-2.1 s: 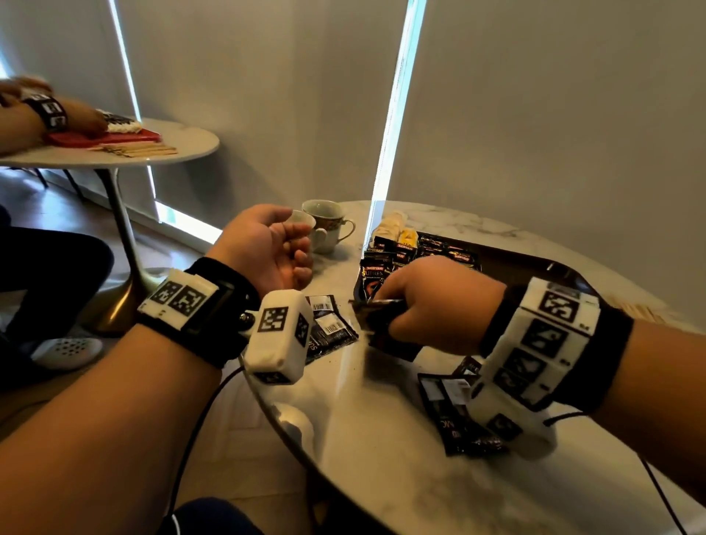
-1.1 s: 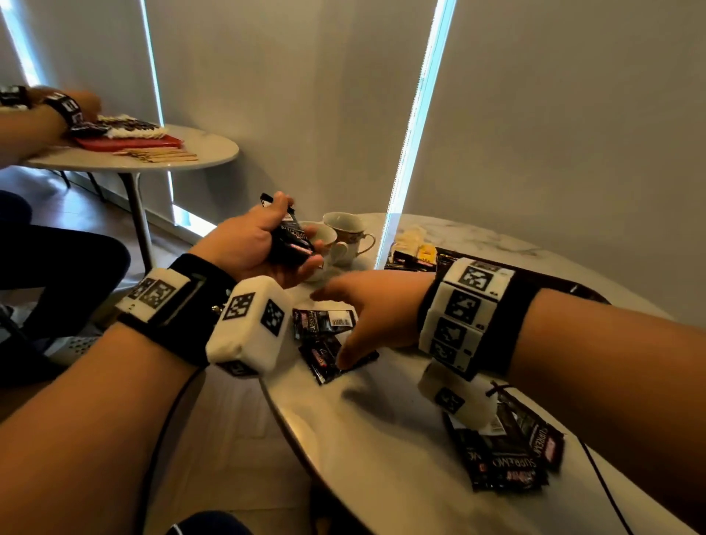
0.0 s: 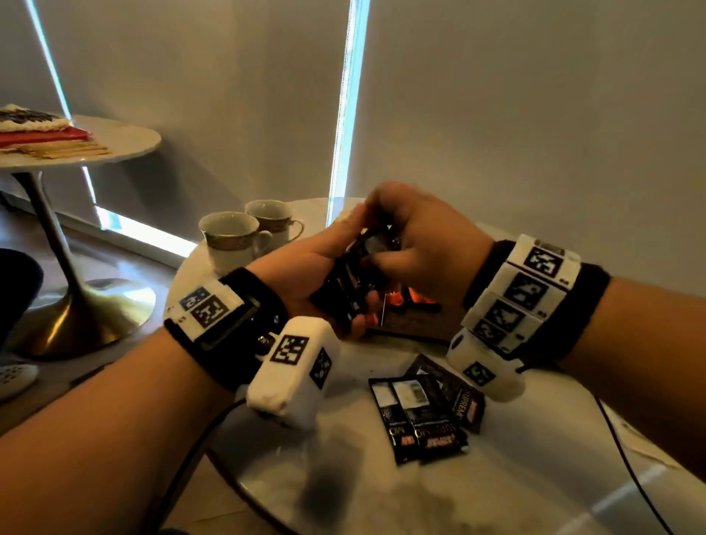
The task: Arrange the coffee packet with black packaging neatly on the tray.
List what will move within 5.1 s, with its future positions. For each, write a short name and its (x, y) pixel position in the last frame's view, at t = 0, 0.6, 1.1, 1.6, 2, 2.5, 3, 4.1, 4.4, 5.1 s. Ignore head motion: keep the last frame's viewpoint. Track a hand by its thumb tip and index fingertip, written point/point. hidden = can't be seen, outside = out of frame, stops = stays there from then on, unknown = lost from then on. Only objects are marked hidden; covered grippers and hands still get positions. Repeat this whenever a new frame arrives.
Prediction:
stack of black coffee packets: (347, 285) (350, 244) (379, 237) (396, 288) (379, 258) (380, 272) (403, 280) (416, 287) (392, 271) (361, 252)
pair of black coffee packets: (415, 418) (413, 421) (417, 405) (431, 251) hidden hidden hidden hidden hidden hidden
black coffee packet: (452, 392) (452, 392) (452, 392) (452, 392) (481, 396) (461, 389) (412, 261) hidden hidden hidden
left hand: (371, 216)/(401, 269) (367, 215)/(373, 211) (386, 216)/(403, 203) (416, 245)/(440, 265) (391, 231)/(396, 204) (393, 253)/(401, 231) (416, 253)/(432, 258) (424, 260)/(447, 266) (396, 259)/(415, 251) (360, 211)/(394, 229)
right hand: (367, 254)/(360, 226) (419, 421)/(370, 369) (425, 395)/(401, 363) (422, 281)/(407, 254) (457, 377)/(446, 350) (456, 379)/(437, 362) (406, 263)/(433, 243) (402, 321)/(418, 272) (443, 283)/(430, 247) (447, 275)/(447, 266)

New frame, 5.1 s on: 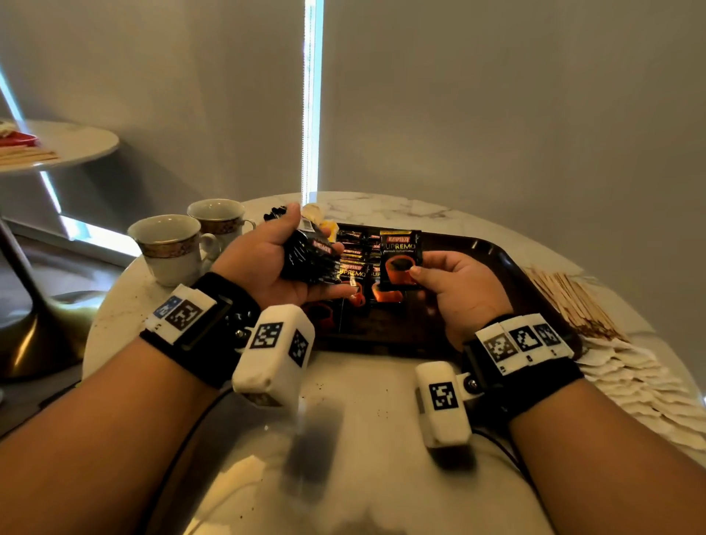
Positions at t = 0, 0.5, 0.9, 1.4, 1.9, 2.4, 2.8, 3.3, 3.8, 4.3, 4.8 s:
stack of black coffee packets: (307, 252) (297, 248) (297, 250) (304, 254) (333, 272) (333, 283) (312, 268) (290, 256) (302, 270) stops
black coffee packet: (400, 259) (390, 286) (387, 287) (386, 288) (384, 290) (384, 290) (384, 290) hidden hidden hidden hidden
black coffee packet: hidden hidden hidden hidden hidden (360, 267) (397, 226) (368, 283) (357, 288) (361, 296) (352, 294)
left hand: (303, 205)/(340, 224) (303, 218)/(307, 212) (306, 216)/(304, 213) (300, 233)/(312, 214) (335, 244)/(355, 230) (344, 246)/(365, 243) (329, 227)/(341, 233) (299, 214)/(310, 229) (321, 230)/(325, 241) (318, 230)/(320, 236) (315, 229)/(320, 235)
right hand: (409, 270)/(409, 261) (410, 296)/(410, 285) (405, 297)/(407, 287) (408, 295)/(410, 286) (380, 277)/(370, 241) (377, 269)/(361, 250) (399, 252)/(397, 251) (389, 291)/(393, 285) (378, 298)/(383, 292) (387, 301)/(385, 291) (379, 298)/(373, 288)

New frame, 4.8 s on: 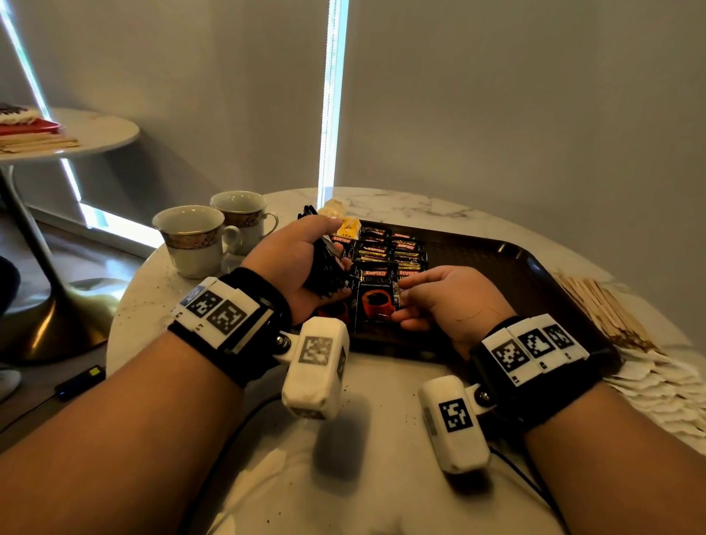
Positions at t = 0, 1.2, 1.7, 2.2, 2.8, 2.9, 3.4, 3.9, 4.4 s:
stack of black coffee packets: (324, 263) (333, 264) (357, 279) (361, 297) (354, 298) (354, 298) (354, 294) (347, 271) (362, 274)
black coffee packet: hidden hidden (374, 270) (438, 271) (414, 297) stops
left hand: (343, 225)/(346, 232) (340, 214)/(349, 222) (364, 251)/(375, 257) (377, 267)/(394, 261) (375, 270)/(378, 285) (375, 270)/(378, 285) (374, 267)/(379, 284) (364, 227)/(383, 253) (356, 246)/(379, 238)
right hand: (405, 299)/(398, 289) (406, 287)/(396, 281) (397, 283)/(381, 250) (444, 261)/(442, 261) (428, 299)/(432, 279) (428, 299)/(432, 278) (428, 297)/(430, 281) (431, 271)/(429, 259) (397, 293)/(385, 259)

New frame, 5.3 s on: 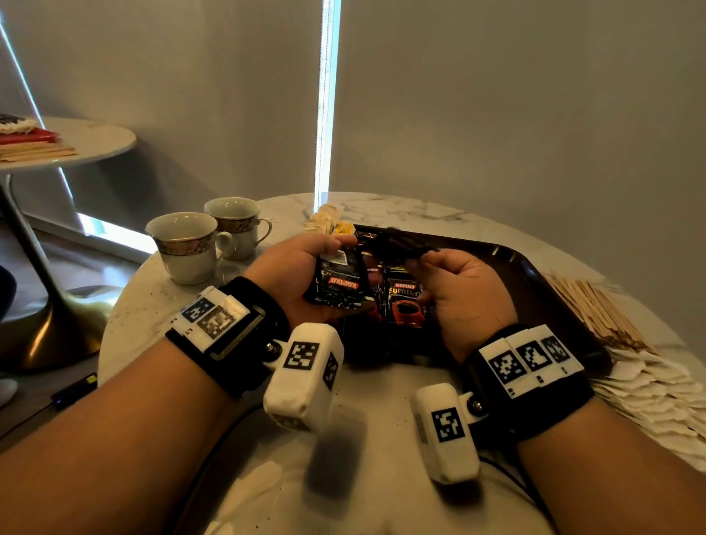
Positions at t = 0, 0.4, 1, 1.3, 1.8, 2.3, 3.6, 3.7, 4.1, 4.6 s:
stack of black coffee packets: (338, 276) (295, 261) (308, 267) (309, 267) (327, 261) (349, 282) (327, 271) (326, 271) (329, 271) (349, 277)
black coffee packet: (399, 245) (384, 291) (368, 300) (364, 304) (365, 308) hidden (365, 311) (365, 311) (365, 311) hidden
left hand: (340, 244)/(362, 237) (308, 223)/(316, 224) (318, 232)/(329, 229) (317, 230)/(329, 228) (324, 242)/(342, 224) (357, 254)/(371, 241) (326, 239)/(357, 237) (326, 241)/(357, 237) (325, 244)/(361, 238) (347, 252)/(366, 235)
right hand: (402, 258)/(403, 258) (399, 292)/(404, 280) (389, 303)/(391, 286) (388, 299)/(388, 286) (393, 289)/(389, 288) (387, 283)/(365, 266) (423, 298)/(416, 275) (424, 298)/(416, 275) (423, 293)/(418, 272) (383, 295)/(371, 263)

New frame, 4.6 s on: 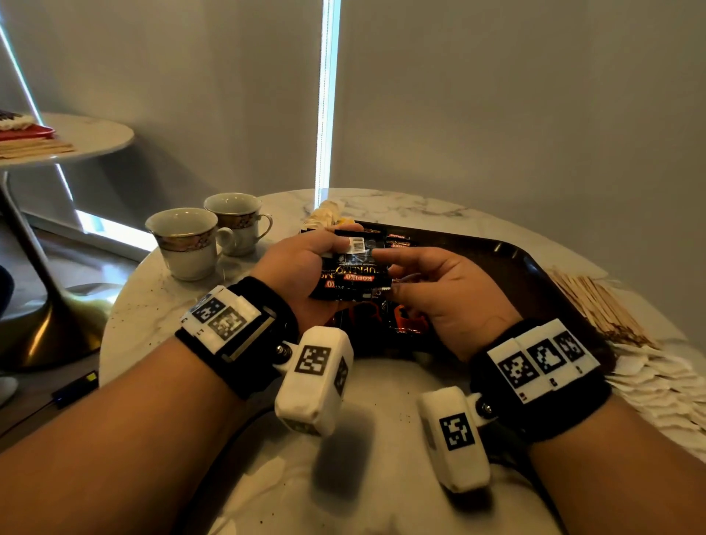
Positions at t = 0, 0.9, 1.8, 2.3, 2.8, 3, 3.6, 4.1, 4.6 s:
stack of black coffee packets: (351, 272) (335, 273) (329, 266) (331, 266) (351, 267) (353, 266) (333, 266) (303, 242) (323, 258)
black coffee packet: hidden (421, 280) (411, 310) (411, 312) (409, 319) stops
black coffee packet: hidden hidden hidden hidden hidden hidden (385, 243) (374, 287) (371, 303)
left hand: (349, 247)/(368, 230) (347, 233)/(364, 240) (326, 236)/(360, 234) (324, 239)/(359, 234) (347, 249)/(366, 232) (353, 247)/(369, 233) (334, 230)/(358, 233) (290, 222)/(324, 207) (318, 238)/(353, 226)
right hand: (386, 290)/(373, 258) (439, 269)/(444, 260) (423, 288)/(428, 283) (423, 285)/(429, 283) (393, 289)/(378, 260) (389, 289)/(375, 265) (400, 255)/(400, 253) (396, 276)/(395, 256) (388, 287)/(383, 269)

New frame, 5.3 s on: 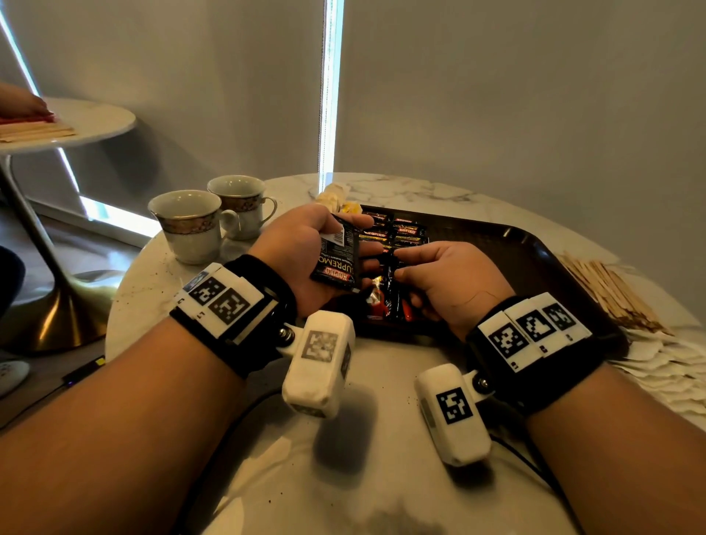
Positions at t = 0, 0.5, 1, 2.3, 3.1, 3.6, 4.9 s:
stack of black coffee packets: (336, 253) (338, 247) (371, 249) (414, 298) stops
left hand: (337, 232)/(372, 223) (337, 225)/(374, 215) (364, 228)/(370, 219) (376, 257)/(379, 253) (296, 137)/(323, 137) (271, 134)/(312, 140) (284, 145)/(326, 156)
right hand: (397, 272)/(390, 257) (409, 252)/(400, 242) (385, 263)/(376, 237) (430, 275)/(436, 265) (458, 216)/(440, 244) (454, 182)/(441, 228) (431, 151)/(423, 205)

